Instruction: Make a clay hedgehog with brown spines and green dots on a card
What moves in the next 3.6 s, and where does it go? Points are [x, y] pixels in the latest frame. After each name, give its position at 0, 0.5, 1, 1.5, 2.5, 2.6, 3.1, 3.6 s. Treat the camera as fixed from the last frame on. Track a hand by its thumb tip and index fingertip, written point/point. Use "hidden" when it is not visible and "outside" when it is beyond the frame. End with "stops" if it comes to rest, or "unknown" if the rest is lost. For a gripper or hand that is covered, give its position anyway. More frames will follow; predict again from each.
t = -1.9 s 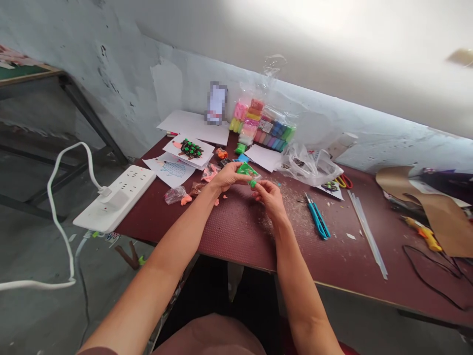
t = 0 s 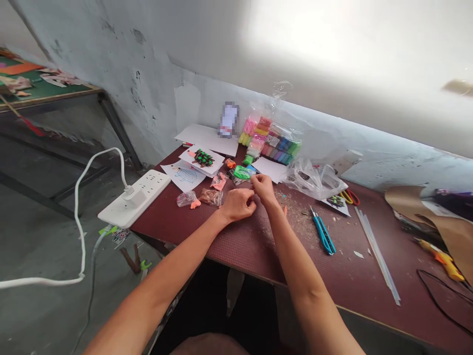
green clay in clear plastic bag: [241, 173] [229, 172] stops
blank white card: [272, 170] [272, 170] [272, 170] [271, 168] [254, 178] [255, 179] [251, 186] [250, 190]
left hand: [250, 202]/[250, 205] [240, 190]/[244, 187] [247, 195]/[245, 185] [247, 195]/[245, 188] [248, 175]/[249, 179] [247, 177]/[248, 178] [255, 181]/[250, 186] [254, 177]/[244, 187]
right hand: [248, 174]/[252, 182] [241, 177]/[239, 180] [260, 180]/[257, 176] [271, 178]/[265, 174] [252, 193]/[246, 192] [253, 193]/[248, 192] [251, 197]/[251, 189] [253, 195]/[249, 195]

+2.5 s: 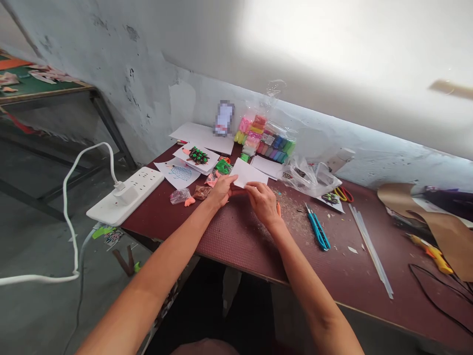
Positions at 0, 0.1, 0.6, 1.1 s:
blank white card: [249, 175] [250, 175] [247, 182] [245, 186]
left hand: [243, 172]/[244, 176] [242, 174]/[243, 175] [250, 178]/[245, 183] [249, 174]/[239, 184]

